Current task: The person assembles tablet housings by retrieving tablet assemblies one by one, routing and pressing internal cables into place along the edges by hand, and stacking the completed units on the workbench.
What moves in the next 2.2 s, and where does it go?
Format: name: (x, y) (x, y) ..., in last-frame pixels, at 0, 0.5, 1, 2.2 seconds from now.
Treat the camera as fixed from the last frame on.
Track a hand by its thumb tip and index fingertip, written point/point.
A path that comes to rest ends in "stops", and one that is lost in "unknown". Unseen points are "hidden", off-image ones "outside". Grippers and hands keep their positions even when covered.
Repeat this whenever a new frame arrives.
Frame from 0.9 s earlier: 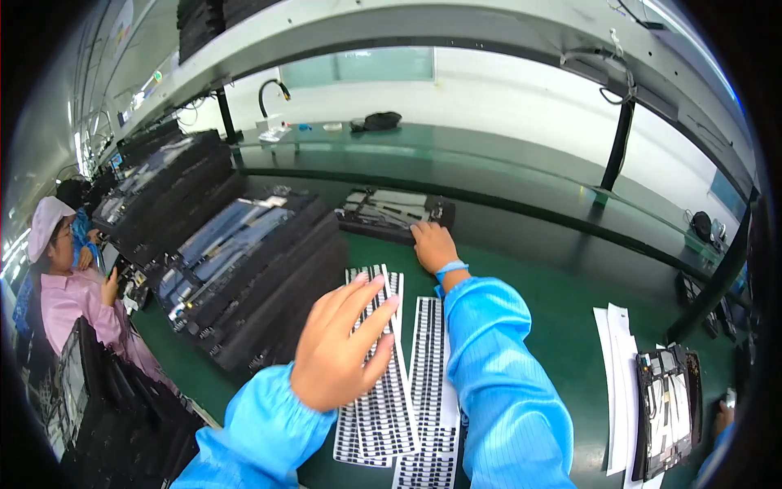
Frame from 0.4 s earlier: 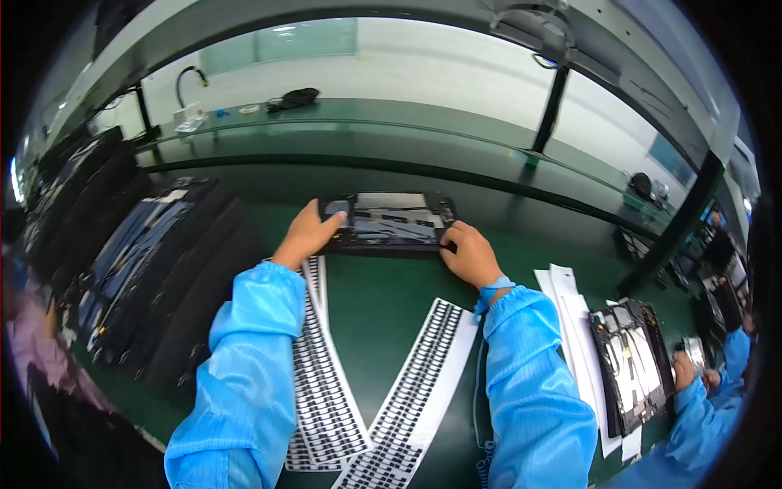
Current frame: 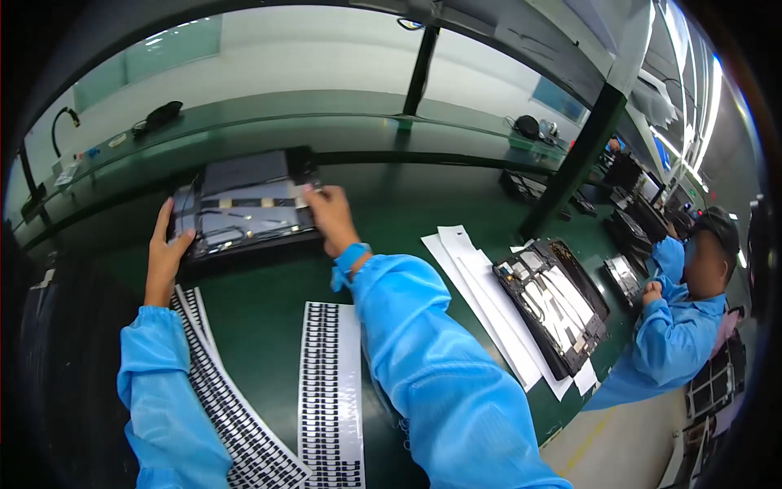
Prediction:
black tablet housing assembly: (247, 202) (419, 284) (412, 362) (399, 372)
single white sheet of black stickers: (331, 410) (331, 410) (295, 406) (287, 413)
stack of black sticker sheets: (226, 403) (206, 397) (208, 391) (208, 391)
left hand: (186, 230)/(170, 205) (240, 429)/(221, 374) (300, 458)/(298, 416) (372, 480)/(384, 452)
right hand: (297, 189)/(309, 189) (534, 258)/(520, 245) (504, 329)/(500, 321) (458, 419)/(456, 419)

